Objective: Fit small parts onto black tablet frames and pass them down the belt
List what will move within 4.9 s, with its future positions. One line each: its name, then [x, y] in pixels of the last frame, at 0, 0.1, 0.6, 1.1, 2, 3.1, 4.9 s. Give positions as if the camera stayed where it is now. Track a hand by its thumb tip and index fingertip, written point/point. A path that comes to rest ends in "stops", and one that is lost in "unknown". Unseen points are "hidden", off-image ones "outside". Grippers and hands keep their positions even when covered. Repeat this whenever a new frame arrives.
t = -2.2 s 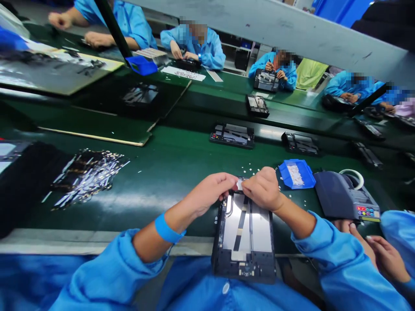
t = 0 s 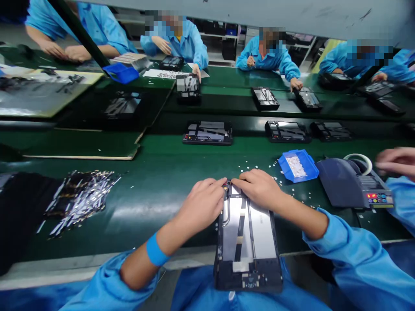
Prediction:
black tablet frame with silver panels: [248, 237] [248, 236] [248, 237] [249, 236] [249, 237] [249, 236] [127, 217]
left hand: [219, 198]/[222, 202] [220, 199]/[224, 199] [225, 202]/[226, 199] [225, 185]/[225, 191] [226, 181]/[226, 185] [223, 184]/[222, 182] [105, 205]/[106, 196]
right hand: [241, 185]/[233, 182] [240, 186]/[232, 182] [240, 187]/[232, 181] [240, 186]/[233, 183] [240, 185]/[233, 183] [241, 186]/[231, 183] [202, 136]/[204, 139]

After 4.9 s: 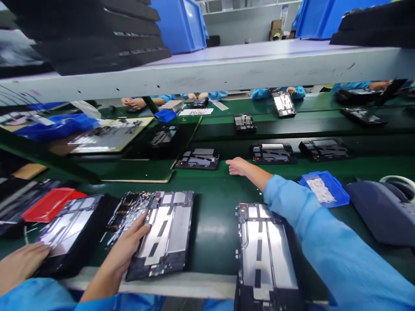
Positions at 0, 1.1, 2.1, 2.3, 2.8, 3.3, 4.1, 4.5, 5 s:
black tablet frame with silver panels: [198, 159] [263, 258] [274, 265] [274, 265] stops
left hand: [149, 221]/[150, 213] [241, 253]/[244, 228] [239, 207]/[252, 207] [241, 207]/[247, 211] [244, 213]/[245, 211] [242, 215]/[243, 217] [243, 213]/[243, 214] [245, 214]/[243, 212] [245, 219]/[245, 219]
right hand: [223, 161]/[225, 163] [312, 287]/[297, 258] [273, 217]/[264, 208] [262, 207]/[253, 201] [250, 210]/[246, 211] [252, 214]/[251, 215] [325, 192]/[327, 196] [259, 217]/[258, 221] [253, 217]/[251, 220]

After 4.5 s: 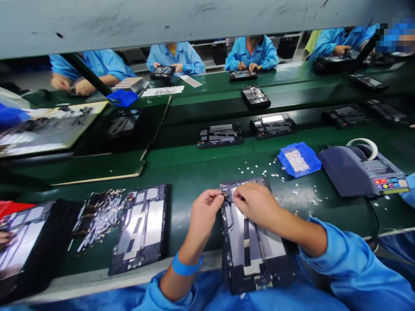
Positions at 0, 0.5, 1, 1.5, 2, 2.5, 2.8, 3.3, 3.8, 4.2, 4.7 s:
black tablet frame with silver panels: [255, 235] [255, 235] [251, 233] [252, 234] [250, 235] [250, 234] [252, 234] [256, 221] [255, 230] [255, 230] [252, 237]
small piece of pale tape: hidden hidden hidden hidden hidden hidden hidden hidden [389, 198] [273, 186] [245, 187]
left hand: [224, 195]/[222, 194] [223, 200]/[224, 200] [222, 196]/[220, 195] [214, 198]/[219, 190] [218, 200]/[224, 191] [214, 198]/[225, 192] [220, 186]/[223, 185] [231, 181]/[223, 186] [218, 182]/[214, 182] [249, 196]/[245, 189] [213, 189]/[213, 193]
right hand: [237, 196]/[237, 200] [232, 197]/[231, 199] [304, 163]/[304, 166] [229, 184]/[235, 191] [230, 185]/[234, 191] [234, 195]/[227, 195] [236, 197]/[227, 197] [389, 194]/[387, 202] [390, 191]/[391, 204] [281, 188]/[281, 193] [247, 187]/[241, 186]

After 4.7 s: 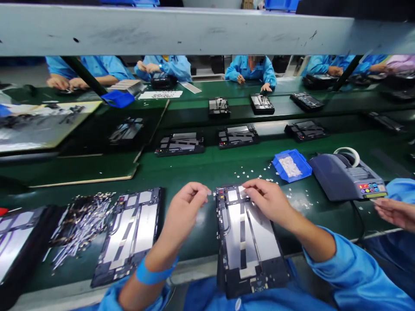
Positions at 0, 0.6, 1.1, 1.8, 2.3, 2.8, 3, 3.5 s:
left hand: [211, 191]/[211, 195] [218, 202]/[221, 205] [218, 202]/[221, 205] [222, 192]/[221, 197] [223, 189]/[224, 193] [223, 188]/[224, 193] [223, 189]/[220, 184] [223, 193]/[218, 182]
right hand: [244, 190]/[238, 189] [236, 192]/[228, 190] [236, 191]/[228, 188] [237, 192]/[231, 190] [237, 192]/[232, 190] [237, 191]/[232, 191] [236, 191]/[232, 191] [237, 190]/[227, 189]

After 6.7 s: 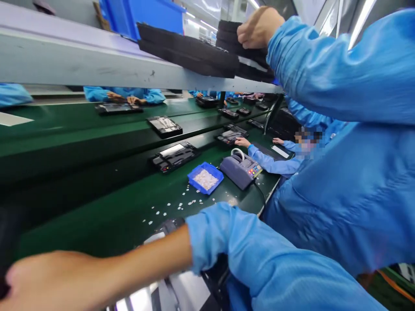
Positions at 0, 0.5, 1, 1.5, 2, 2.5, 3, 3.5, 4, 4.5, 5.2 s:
black tablet frame with silver panels: hidden [132, 287] [177, 304] [194, 293] [191, 304] [193, 295] [190, 300] stops

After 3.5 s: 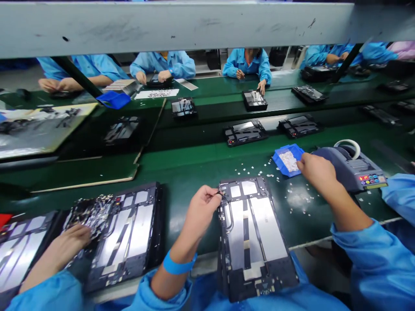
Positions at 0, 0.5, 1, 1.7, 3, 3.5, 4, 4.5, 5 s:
black tablet frame with silver panels: [255, 237] [256, 237] [255, 235] [256, 237] [253, 234] [247, 223] [256, 233] [256, 240] [257, 237]
small piece of pale tape: hidden hidden hidden hidden hidden [365, 188] [322, 183] [248, 188] hidden
left hand: [221, 195]/[216, 196] [221, 198]/[221, 199] [221, 197]/[218, 199] [216, 196]/[222, 187] [230, 184]/[223, 181] [227, 176]/[218, 174] [240, 196]/[234, 190] [220, 187]/[218, 193] [220, 200]/[222, 204]
right hand: [299, 163]/[299, 165] [228, 193]/[229, 198] [290, 163]/[292, 168] [230, 183]/[235, 191] [279, 194]/[269, 190] [373, 184]/[368, 191] [323, 189]/[319, 191] [250, 189]/[241, 187] [238, 187]/[231, 185]

